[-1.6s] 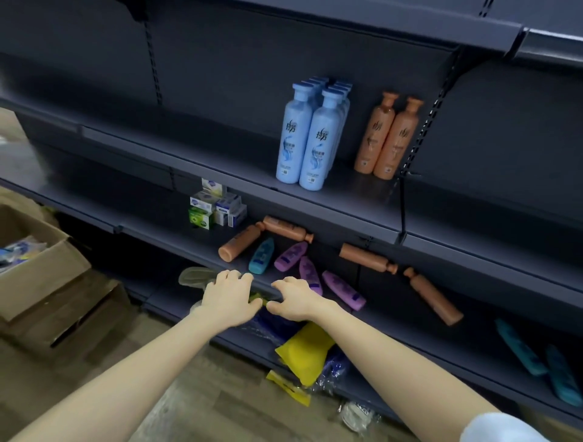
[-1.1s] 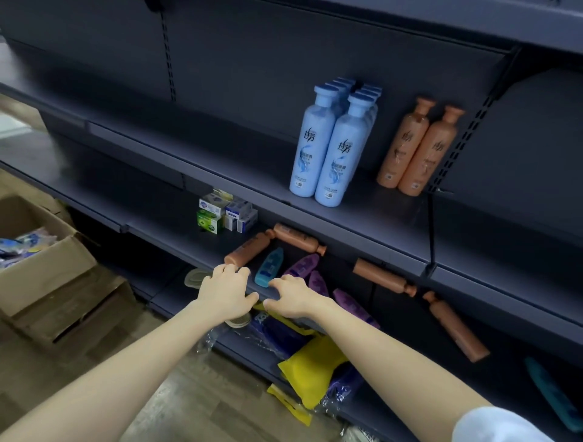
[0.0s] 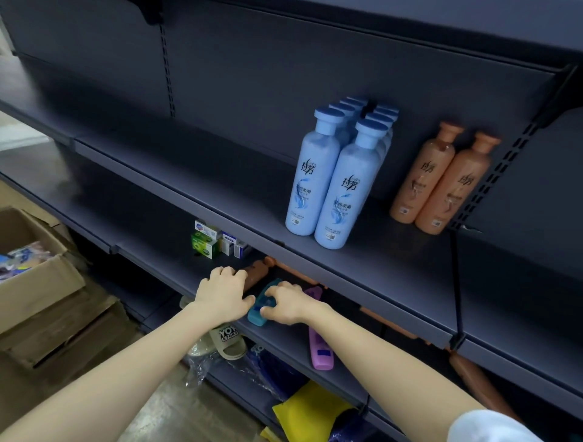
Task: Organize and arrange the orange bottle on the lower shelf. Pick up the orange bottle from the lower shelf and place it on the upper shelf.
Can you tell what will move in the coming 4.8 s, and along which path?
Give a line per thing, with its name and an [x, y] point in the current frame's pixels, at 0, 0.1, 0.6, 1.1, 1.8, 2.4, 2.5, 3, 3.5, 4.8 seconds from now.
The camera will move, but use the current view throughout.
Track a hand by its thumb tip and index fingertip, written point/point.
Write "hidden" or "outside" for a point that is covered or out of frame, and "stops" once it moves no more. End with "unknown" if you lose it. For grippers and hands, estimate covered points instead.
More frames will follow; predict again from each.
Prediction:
orange shampoo bottle: [253, 274] [253, 274] [253, 274] [253, 274] [253, 274] [253, 274] [253, 274] [253, 274] [253, 274] [236, 281]
left hand: [256, 292]/[246, 271] [256, 288]/[245, 267] [240, 272]/[235, 251] [217, 273]/[218, 255] [213, 308]/[216, 295] [203, 329]/[207, 314] [201, 333]/[205, 318] [209, 323]/[212, 311] [219, 300]/[215, 289] [213, 292]/[219, 287]
right hand: [260, 309]/[268, 289] [260, 306]/[267, 287] [244, 291]/[254, 277] [221, 290]/[234, 280] [216, 320]/[231, 316] [212, 339]/[229, 327] [210, 343]/[227, 332] [218, 328]/[234, 311] [235, 294]/[249, 290] [232, 290]/[240, 287]

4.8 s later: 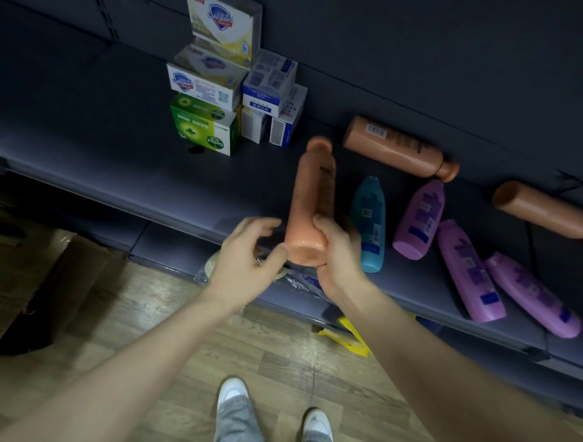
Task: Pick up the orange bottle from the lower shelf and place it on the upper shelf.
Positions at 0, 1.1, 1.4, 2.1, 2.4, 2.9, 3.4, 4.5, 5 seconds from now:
orange shampoo bottle: [312, 202] [282, 248] [277, 259] [319, 306] [369, 340] [515, 391] outside hidden hidden
left hand: [290, 244]/[285, 220] [283, 270]/[302, 248] [297, 301]/[291, 257] [338, 363]/[323, 300] [387, 403]/[369, 327] outside/[487, 364] outside unknown
right hand: [310, 220]/[316, 209] [307, 281]/[282, 283] [308, 281]/[295, 273] [302, 329]/[319, 275] [351, 363]/[381, 315] [500, 428]/[530, 356] outside unknown

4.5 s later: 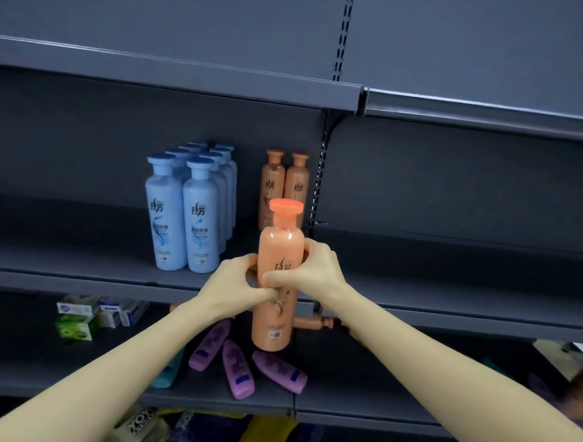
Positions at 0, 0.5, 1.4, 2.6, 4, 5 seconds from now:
orange shampoo bottle: [279, 276] [300, 241] [279, 209] [271, 199] stops
left hand: [280, 297]/[279, 272] [307, 272]/[294, 233] [290, 231]/[274, 205] [280, 234]/[263, 210] [275, 234]/[263, 213] [270, 265]/[257, 244]
right hand: [263, 280]/[279, 258] [283, 240]/[303, 225] [318, 240]/[328, 232] [312, 245]/[321, 238] [306, 247]/[315, 239] [298, 278]/[308, 263]

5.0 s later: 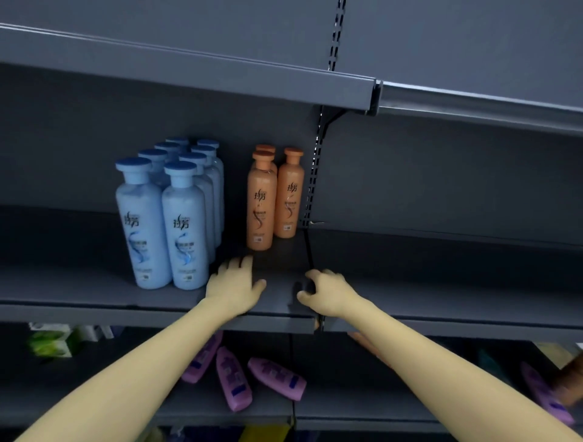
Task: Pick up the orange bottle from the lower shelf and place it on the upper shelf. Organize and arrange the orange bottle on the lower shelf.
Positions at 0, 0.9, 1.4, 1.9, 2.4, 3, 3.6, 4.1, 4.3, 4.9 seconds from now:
left hand: [265, 276]/[250, 252] [197, 322]/[184, 302] [172, 373]/[162, 350] outside/[204, 431] outside/[291, 428] [433, 430]/[409, 399] [451, 426]/[427, 399] [416, 408]/[396, 385] [406, 405]/[389, 384] [401, 437]/[382, 416]
right hand: [297, 291]/[306, 272] [228, 334]/[244, 306] [216, 395]/[238, 362] outside outside outside/[481, 438] outside/[494, 435] [446, 428]/[449, 413] [427, 429]/[430, 413] outside/[422, 438]

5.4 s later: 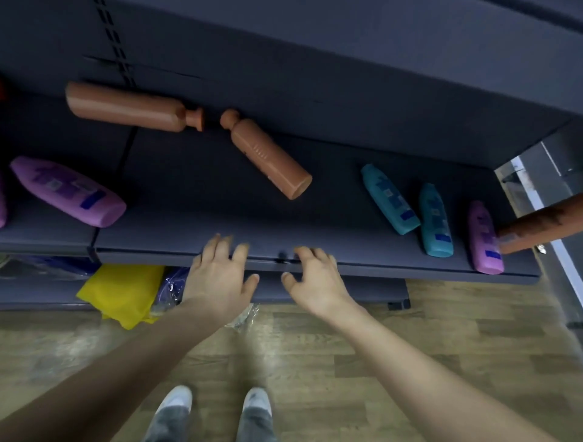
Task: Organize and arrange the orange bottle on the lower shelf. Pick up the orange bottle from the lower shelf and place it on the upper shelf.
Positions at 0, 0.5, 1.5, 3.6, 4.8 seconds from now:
orange shampoo bottle: [267, 156] [267, 156] [266, 158] [233, 218] [299, 239]
left hand: [258, 264]/[246, 232] [254, 240]/[241, 209] [253, 219]/[242, 192] [240, 264]/[255, 245] [238, 306]/[220, 229]
right hand: [284, 269]/[291, 245] [283, 227]/[298, 199] [271, 198]/[293, 177] [260, 269]/[238, 279] [278, 269]/[300, 214]

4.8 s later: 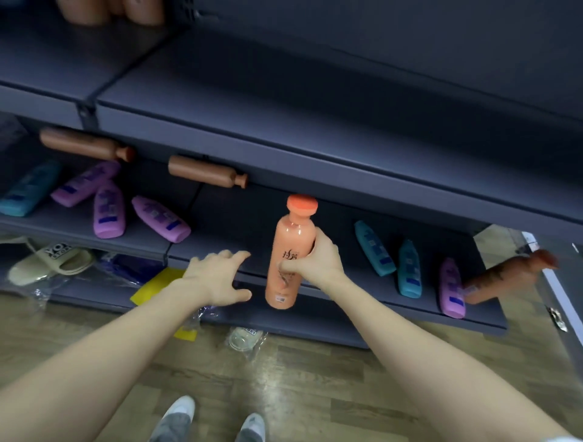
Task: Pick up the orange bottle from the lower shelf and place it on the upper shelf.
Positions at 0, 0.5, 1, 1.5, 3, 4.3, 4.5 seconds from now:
orange shampoo bottle: [291, 253] [173, 237] outside outside outside outside outside
left hand: [253, 290]/[250, 246] [131, 272]/[106, 227] outside outside outside outside outside
right hand: [277, 267]/[294, 241] [162, 262]/[171, 218] outside outside outside outside outside

